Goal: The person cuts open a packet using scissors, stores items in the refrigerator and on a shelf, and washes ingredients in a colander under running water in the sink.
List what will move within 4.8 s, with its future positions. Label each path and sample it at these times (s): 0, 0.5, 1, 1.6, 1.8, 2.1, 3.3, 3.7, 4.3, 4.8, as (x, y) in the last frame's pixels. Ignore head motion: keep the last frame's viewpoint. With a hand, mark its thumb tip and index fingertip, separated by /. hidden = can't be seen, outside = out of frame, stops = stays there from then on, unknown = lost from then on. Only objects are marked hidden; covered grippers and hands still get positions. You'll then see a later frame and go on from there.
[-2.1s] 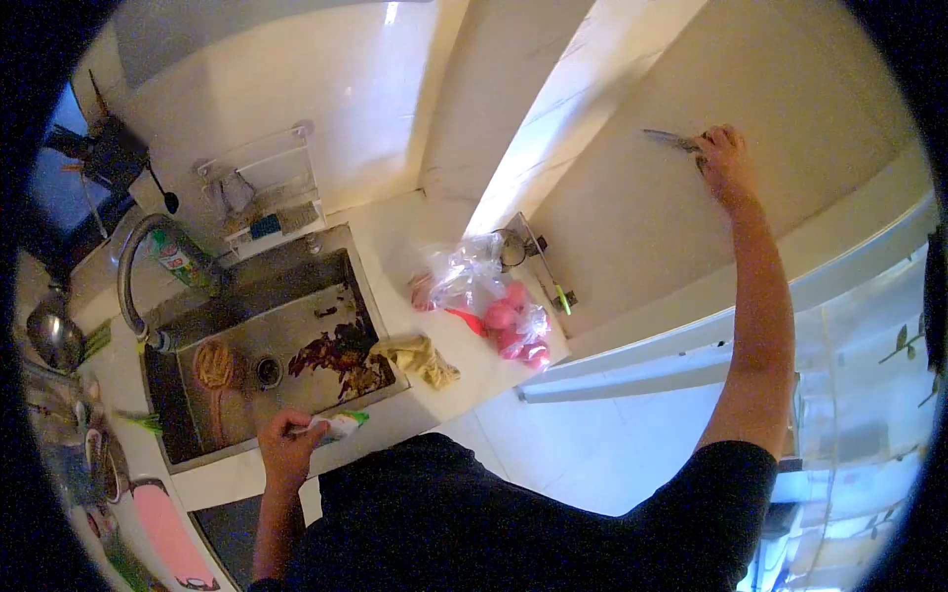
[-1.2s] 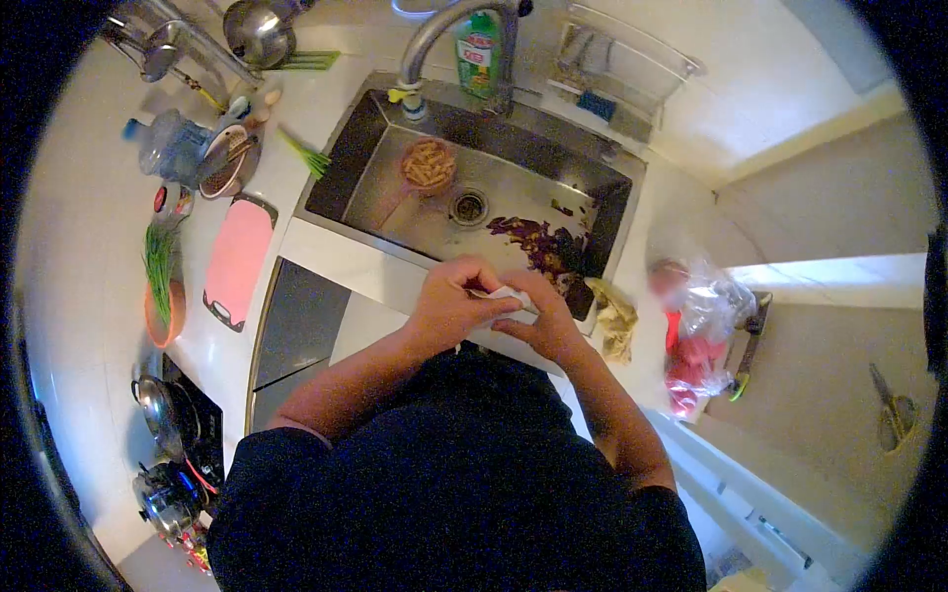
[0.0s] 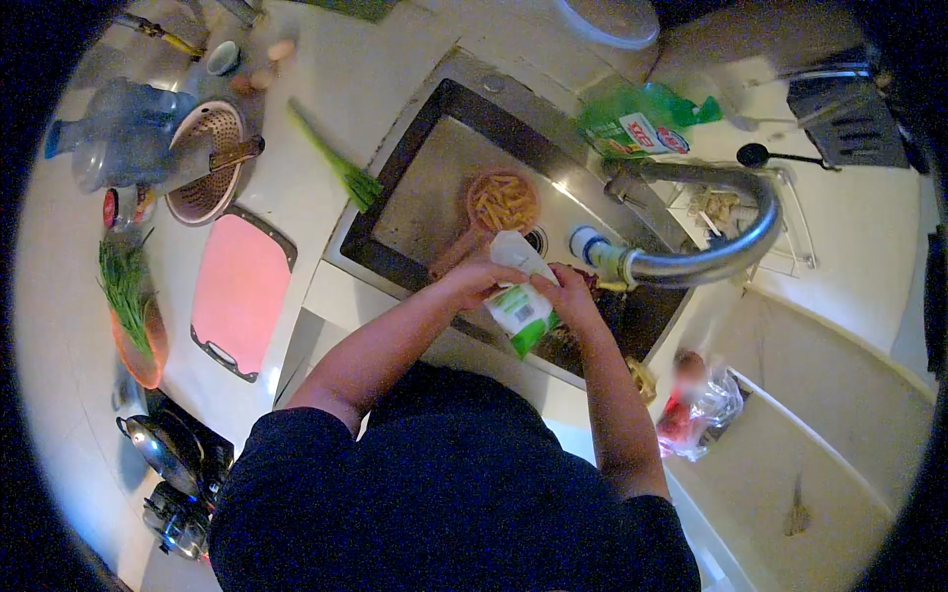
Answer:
white and green food packet: (520, 296) (519, 274) (523, 270) (519, 268) (518, 266) (516, 266) (513, 272) (514, 274) (510, 269) (507, 279)
left hand: (523, 278)/(527, 266) (526, 252)/(527, 245) (499, 245)/(505, 227) (504, 233)/(503, 231) (506, 231)/(505, 229) (507, 229)/(509, 231) (507, 223)/(507, 230) (504, 224)/(503, 229) (506, 220)/(500, 221) (502, 254)/(500, 251)
right hand: (536, 280)/(540, 277) (520, 270)/(537, 256) (534, 263)/(534, 248) (534, 250)/(526, 244) (534, 251)/(527, 245) (532, 253)/(526, 246) (530, 246)/(526, 248) (531, 249)/(522, 253) (529, 241)/(521, 244) (502, 282)/(508, 265)

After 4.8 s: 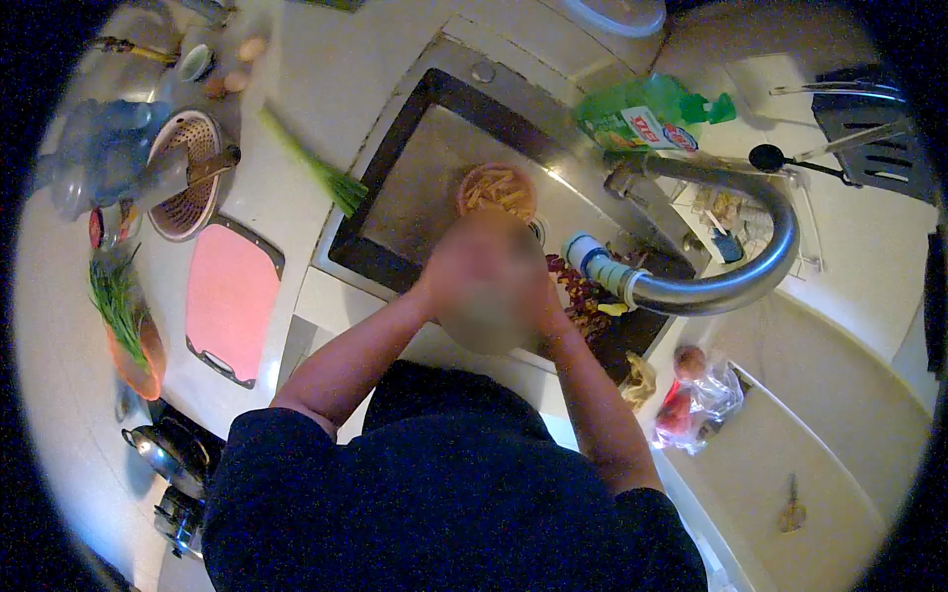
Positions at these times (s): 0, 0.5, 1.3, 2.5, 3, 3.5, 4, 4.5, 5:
white and green food packet: (499, 287) (493, 308) (535, 409) (586, 559) (618, 564) (639, 567) (670, 555) (686, 551) (703, 540)
left hand: (494, 260)/(492, 257) (483, 313)/(483, 305) (528, 419)/(529, 411) (595, 558)/(596, 554) (626, 563)/(625, 561) (647, 565)/(646, 563) (674, 554)/(673, 552) (691, 550)/(690, 548) (706, 539)/(706, 538)
right hand: (495, 288)/(501, 268) (498, 325)/(500, 289) (541, 412)/(546, 405) outside outside outside (601, 546)/(598, 545) (642, 547)/(640, 546) (687, 535)/(688, 533)

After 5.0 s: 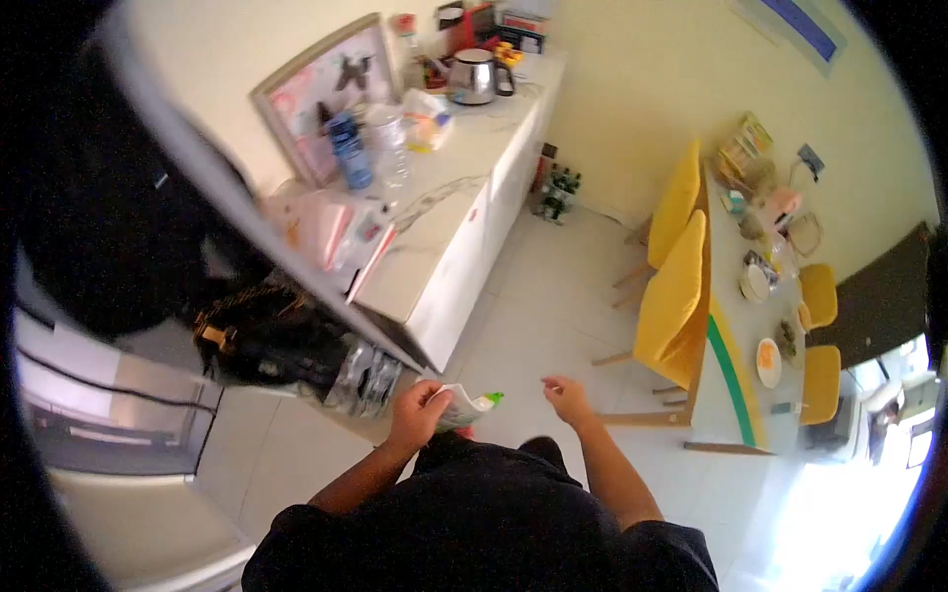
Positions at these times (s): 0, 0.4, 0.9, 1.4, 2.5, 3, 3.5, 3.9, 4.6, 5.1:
white and green food packet: (464, 407) (504, 317) (471, 319) (510, 246) (592, 133) (567, 128) (560, 136) (548, 147) (551, 186) (567, 225)
steel kettle with black handle: (476, 77) (476, 77) (476, 77) (476, 77) (476, 77) (481, 80) (501, 85) (489, 86) stops
light blue face mask: hidden (433, 107) (433, 107) (433, 107) (433, 107) (433, 107) (433, 107) (433, 107) (437, 97) (520, 179)
left hand: (446, 397)/(447, 397) (490, 311)/(489, 312) (448, 317)/(448, 320) (495, 230)/(496, 234) (584, 129)/(582, 134) (560, 129)/(559, 133) (554, 137)/(552, 141) (542, 149)/(540, 153) (548, 191)/(546, 195) (565, 237)/(565, 238)
right hand: (550, 389)/(547, 381) (560, 293)/(554, 288) (466, 247)/(457, 242) (573, 218)/(568, 212) (618, 136)/(614, 133) (514, 87)/(510, 84) (532, 78)/(532, 81) (527, 76)/(528, 68) (456, 98)/(448, 94) (542, 170)/(533, 168)

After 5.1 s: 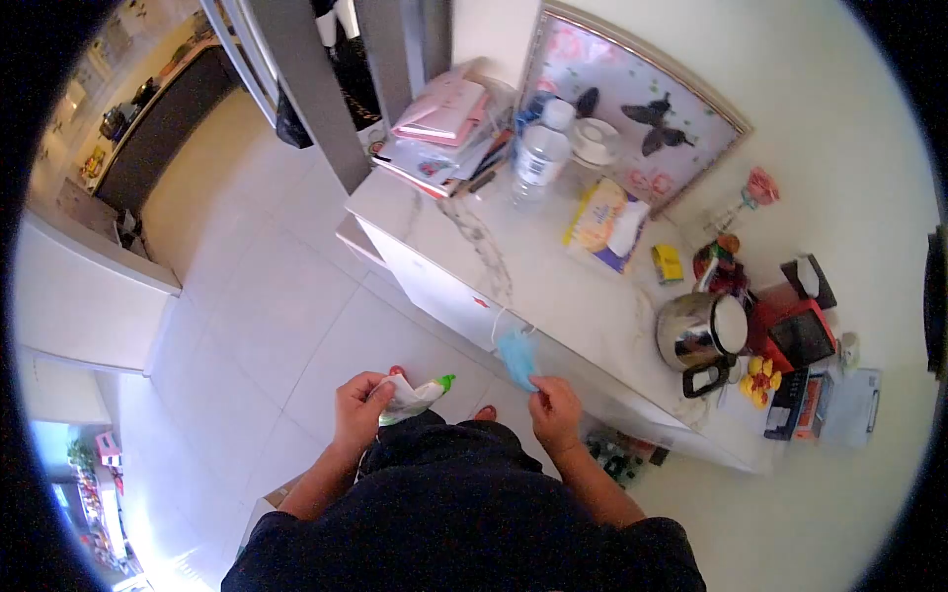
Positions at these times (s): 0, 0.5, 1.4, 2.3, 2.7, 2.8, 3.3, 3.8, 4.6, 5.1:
white and green food packet: (412, 397) (223, 315) (187, 152) (303, 31) (351, 10) (359, 3) outside outside (339, 7) (244, 73)
light blue face mask: (517, 357) (292, 267) (265, 116) (357, 35) (393, 8) outside hidden hidden hidden hidden
left hand: (389, 386)/(391, 386) (210, 311)/(213, 312) (180, 151)/(181, 152) (299, 27)/(299, 29) (351, 5)/(351, 8) outside/(360, 1) outside outside (346, 2)/(346, 5) (254, 64)/(254, 66)
right hand: (534, 392)/(534, 378) (297, 283)/(296, 271) (262, 115)/(265, 109) (348, 35)/(353, 31) (378, 9)/(383, 5) outside outside outside (276, 124)/(280, 130) (213, 179)/(214, 186)

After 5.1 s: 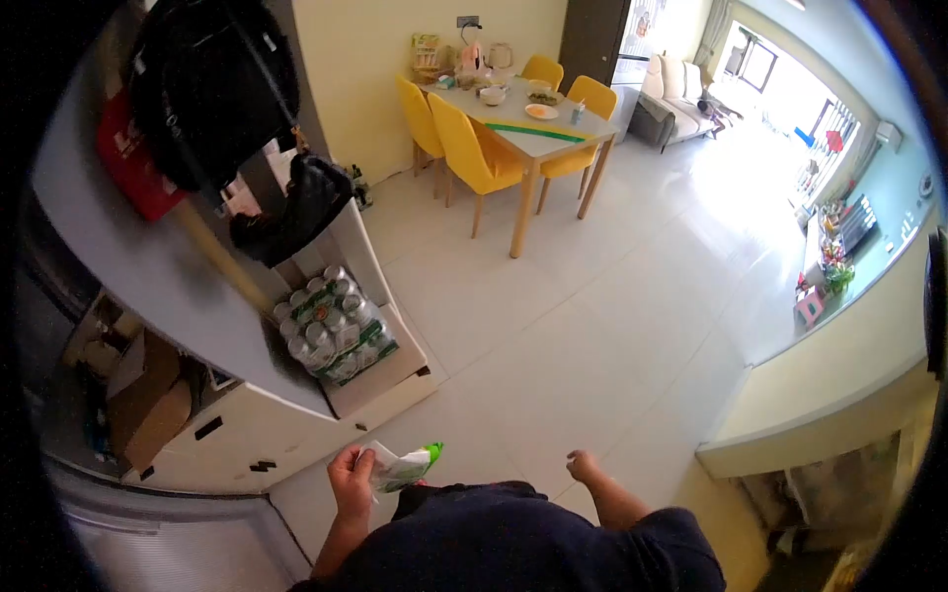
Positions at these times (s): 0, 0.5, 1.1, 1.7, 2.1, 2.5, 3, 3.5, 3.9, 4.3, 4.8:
white and green food packet: (400, 466) (483, 294) (564, 186) (617, 134) (649, 111) (669, 98) (667, 83) (669, 74) (661, 66) stops
left hand: (368, 452)/(372, 454) (471, 281)/(471, 286) (554, 177)/(554, 180) (612, 130)/(611, 132) (646, 107)/(645, 109) (664, 94)/(664, 95) (664, 80)/(664, 81) (664, 70)/(664, 71) stops
right hand: (568, 466)/(568, 458) (580, 409)/(580, 405) (638, 333)/(637, 334) (663, 235)/(661, 237) (689, 222)/(688, 224) (702, 164)/(702, 165) (696, 145)/(696, 147) (683, 85)/(682, 85) (667, 42)/(665, 41) (651, 24)/(649, 23) (630, 21)/(627, 20)

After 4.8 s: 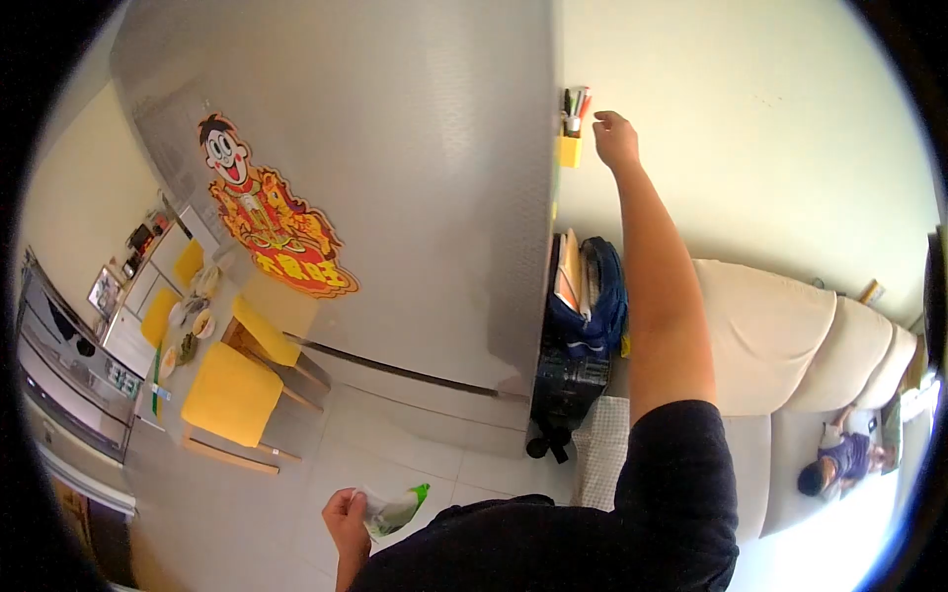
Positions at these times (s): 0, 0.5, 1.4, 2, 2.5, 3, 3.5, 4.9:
white and green food packet: (393, 512) (397, 474) (391, 471) (388, 469) (333, 471) (258, 486) (244, 490) (243, 497)
black-handled scissors: hidden hidden hidden hidden (637, 385) (273, 483) (252, 492) (254, 494)
left hand: (360, 496)/(362, 496) (365, 468)/(368, 471) (373, 465)/(375, 465) (370, 466)/(372, 464) (324, 464)/(329, 463) (254, 476)/(260, 474) (239, 482)/(243, 481) (240, 493)/(242, 488)
right hand: (599, 122)/(598, 115) (558, 98)/(563, 90) (595, 120)/(598, 118) (644, 124)/(641, 122) (642, 411)/(646, 399) (288, 507)/(279, 506) (253, 486)/(255, 490) (261, 514)/(253, 492)

